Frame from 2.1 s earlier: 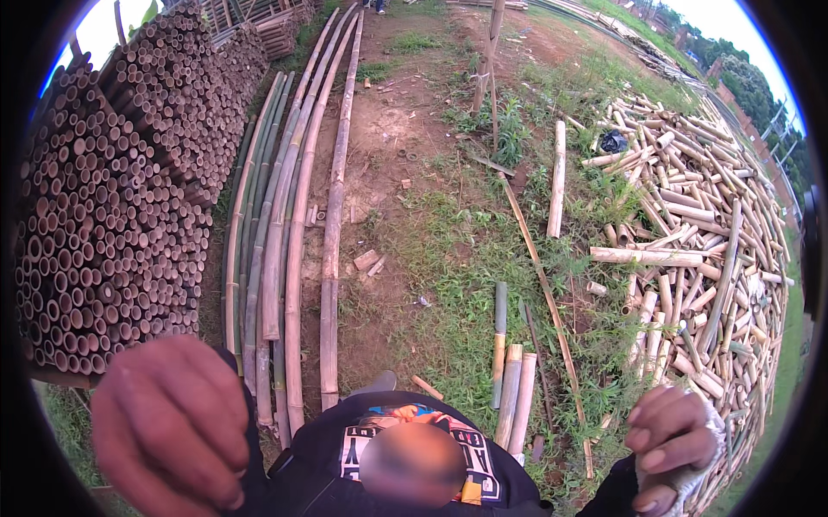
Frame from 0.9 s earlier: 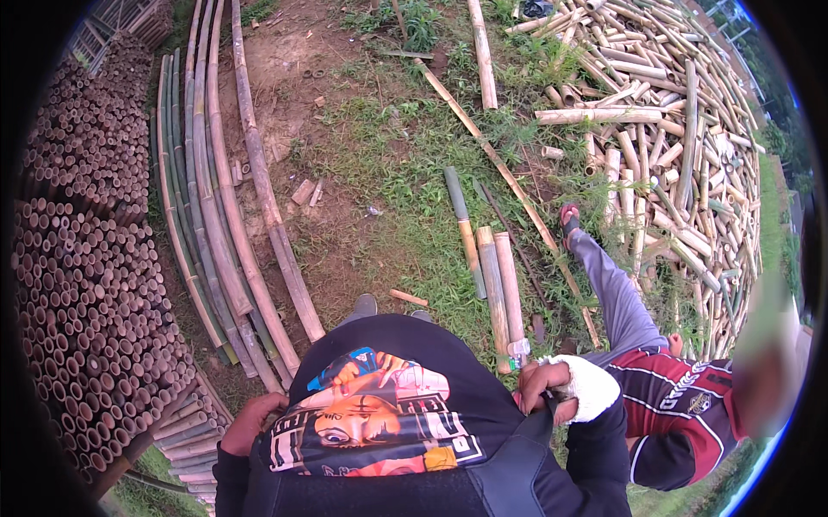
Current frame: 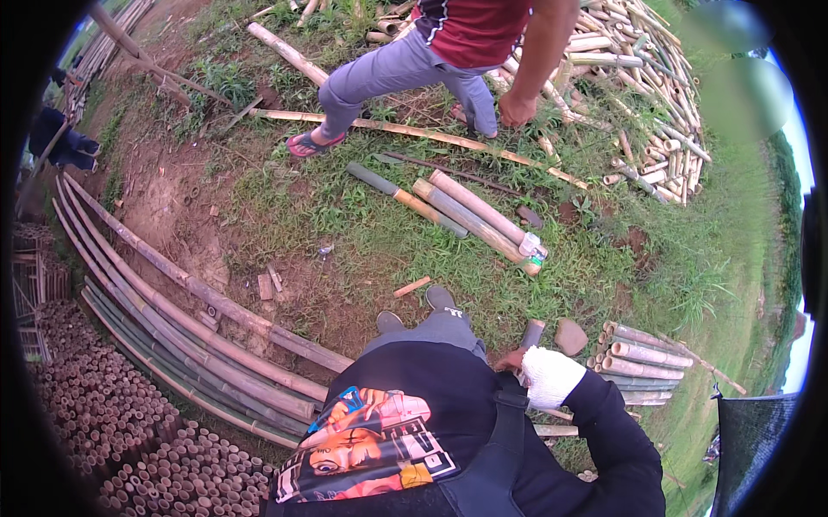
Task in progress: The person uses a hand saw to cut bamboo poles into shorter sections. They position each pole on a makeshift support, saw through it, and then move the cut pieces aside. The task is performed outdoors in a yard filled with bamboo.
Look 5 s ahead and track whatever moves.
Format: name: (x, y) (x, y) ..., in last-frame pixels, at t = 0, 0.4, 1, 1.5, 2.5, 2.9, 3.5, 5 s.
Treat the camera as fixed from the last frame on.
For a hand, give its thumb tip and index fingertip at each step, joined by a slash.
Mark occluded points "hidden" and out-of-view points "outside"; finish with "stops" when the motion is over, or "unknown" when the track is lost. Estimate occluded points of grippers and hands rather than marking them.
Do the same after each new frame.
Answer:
pale thick bamboo pole: hidden hidden (524, 428) (524, 428) (524, 428) (512, 416) (512, 411) (486, 415)
left hand: (326, 453)/(317, 437) outside/(288, 510) (394, 339)/(392, 322) (518, 305)/(507, 301) (561, 414)/(559, 420) (539, 413)/(529, 424) (541, 415)/(531, 427) (546, 405)/(541, 410)
right hand: (525, 397)/(504, 372) (560, 504)/(529, 465) (507, 403)/(511, 401) (499, 383)/(496, 382) (498, 401)/(490, 400) (490, 411)/(479, 425) (492, 411)/(481, 429) (511, 375)/(503, 382)

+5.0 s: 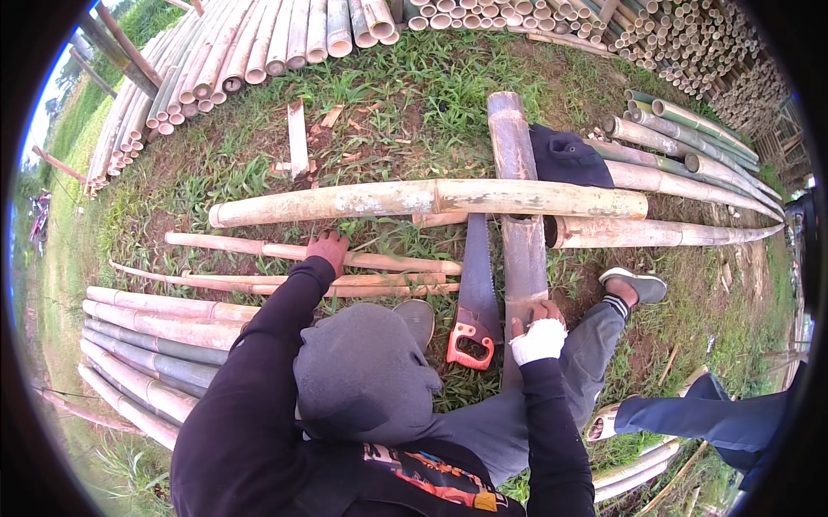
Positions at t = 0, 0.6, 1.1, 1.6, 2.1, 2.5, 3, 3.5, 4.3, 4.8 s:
pale thick bamboo pole: (433, 198) (433, 198) (433, 198) (433, 198) (433, 198) (433, 198) (447, 197) (451, 196) (463, 199) (478, 195)
split bamboo measuring strip: (304, 253) (295, 256) (306, 257) (351, 206) (417, 189) (460, 191) (456, 187) (452, 187) (449, 187) (415, 242)
hand saw with orange handle: (476, 300) (476, 300) (476, 300) (476, 300) (476, 300) (446, 297) (499, 334) (597, 318) (593, 313) (600, 350)
left hand: (335, 261)/(340, 246) (276, 269)/(288, 248) (384, 281)/(391, 260) (440, 229)/(445, 204) (450, 207)/(453, 181) (445, 204)/(448, 181) (440, 202)/(438, 183) (439, 201)/(438, 183) (438, 202)/(441, 182) (426, 250)/(431, 221)
right hand: (518, 325)/(535, 305) (466, 293)/(475, 260) (518, 291)/(510, 259) (564, 244)/(558, 205) (565, 210)/(571, 176) (448, 365)/(450, 354) (518, 419)/(528, 409) (593, 386)/(594, 391) (591, 372)/(594, 380) (578, 365)/(587, 369)

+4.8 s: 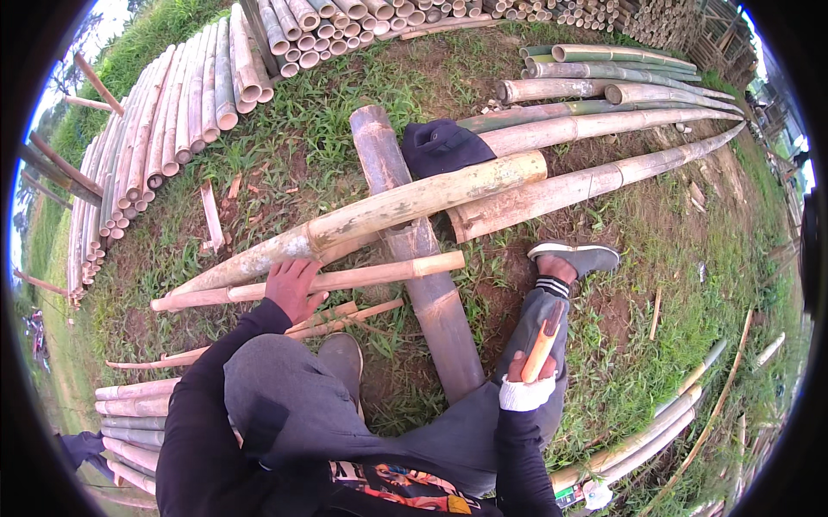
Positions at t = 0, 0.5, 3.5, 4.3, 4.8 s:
pale thick bamboo pole: (356, 220) (356, 220) (356, 220) (328, 244) (314, 238)
split bamboo measuring strip: (317, 282) (312, 328) stops
hand saw with orange handle: (546, 333) (514, 294) (500, 318) (522, 294) (495, 245)
left hand: (323, 288)/(319, 260) (469, 168)/(459, 169) unknown
right hand: (520, 357)/(532, 359) (474, 359)/(489, 345) (722, 486)/(751, 432) (511, 340)/(516, 337) (507, 345)/(517, 333)

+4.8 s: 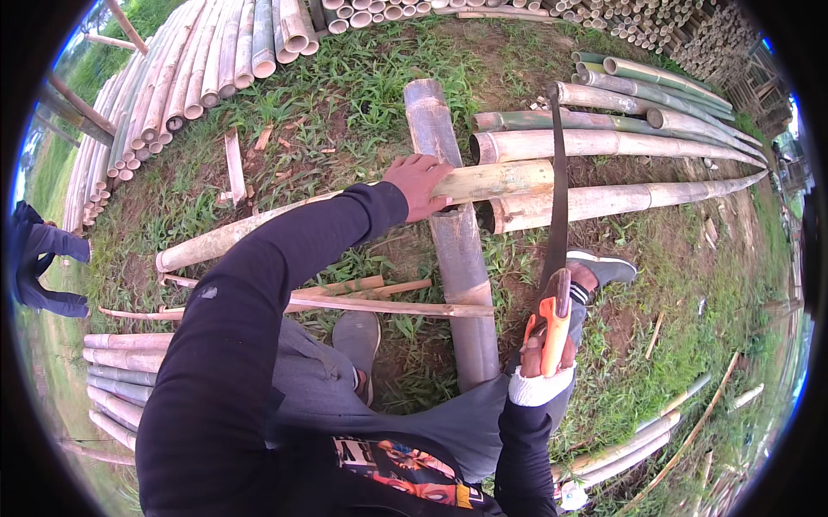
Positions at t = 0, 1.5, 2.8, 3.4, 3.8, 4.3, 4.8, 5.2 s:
hand saw with orange handle: (556, 252) (485, 269) (485, 214) (485, 285) (486, 243) (476, 190) (474, 175) (485, 269)
left hand: (442, 202)/(445, 168) (474, 180)/(462, 168) (393, 224)/(393, 186) (402, 218)/(398, 183) stops
right hand: (533, 343)/(544, 333) (509, 340)/(523, 316) (511, 263)/(533, 242) (518, 359)/(541, 328) (518, 303)/(534, 282) (513, 241)/(525, 220) (509, 218)/(515, 201) (520, 335)/(536, 312)

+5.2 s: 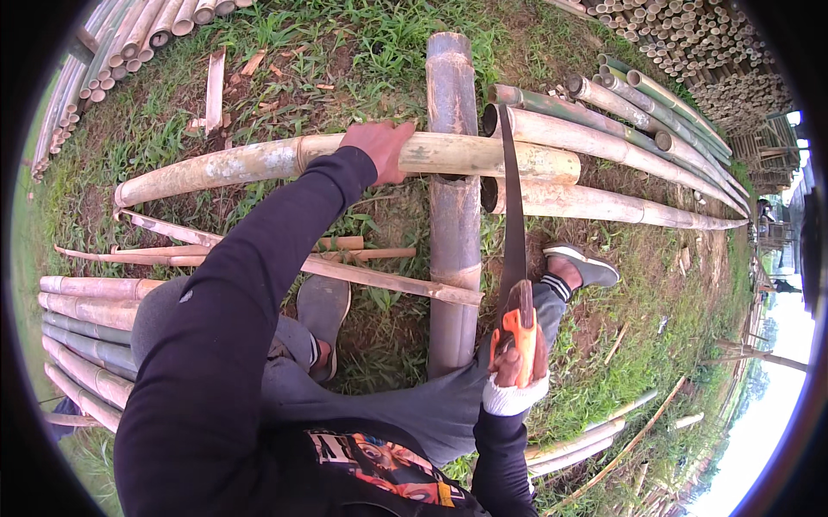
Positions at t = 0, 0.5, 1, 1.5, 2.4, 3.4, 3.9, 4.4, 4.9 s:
pale thick bamboo pole: (336, 151) (337, 150) (334, 149) (334, 148) (337, 149) (338, 149) (339, 147) (338, 147) (363, 147)
hand saw with orange handle: (516, 265) (516, 293) (515, 277) (516, 231) (514, 202) (514, 296) (515, 253) (514, 195) (500, 304)
right hand: (518, 332)/(530, 308) (514, 371)/(524, 339) (517, 349)/(533, 321) (517, 299)/(530, 276) (520, 267)/(535, 241) (511, 367)/(526, 332) (519, 320)/(529, 294) (520, 253)/(531, 234) (482, 347)/(515, 333)

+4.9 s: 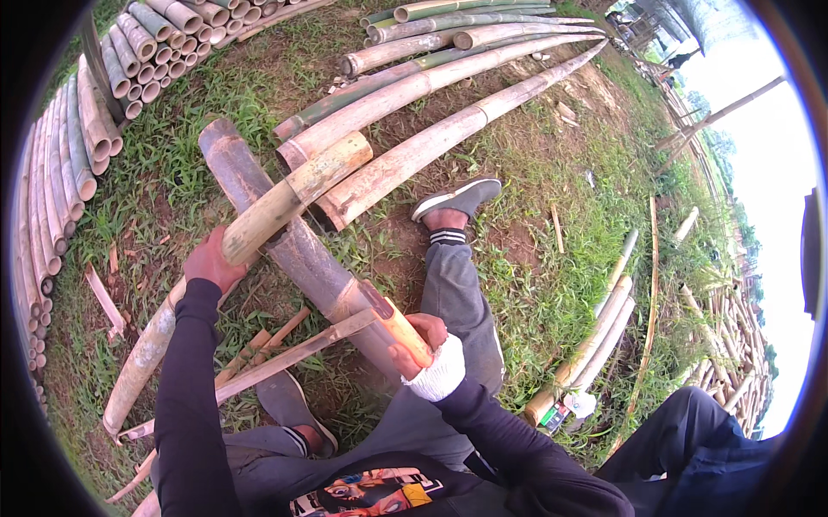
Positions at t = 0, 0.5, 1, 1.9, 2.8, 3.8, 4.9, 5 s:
pale thick bamboo pole: (213, 265) (221, 255) (223, 252) (196, 290) (200, 285) stops
hand saw with orange handle: (375, 304) (369, 301) (363, 296) (360, 268) (383, 279) (314, 206) (297, 189) (335, 235)
right hand: (389, 348)/(410, 315) (389, 361)/(395, 317) (384, 359)/(389, 317) (412, 338)/(409, 298) (426, 338)/(436, 328) (349, 253)/(361, 248) (331, 229)/(347, 227) (372, 287)/(385, 280)

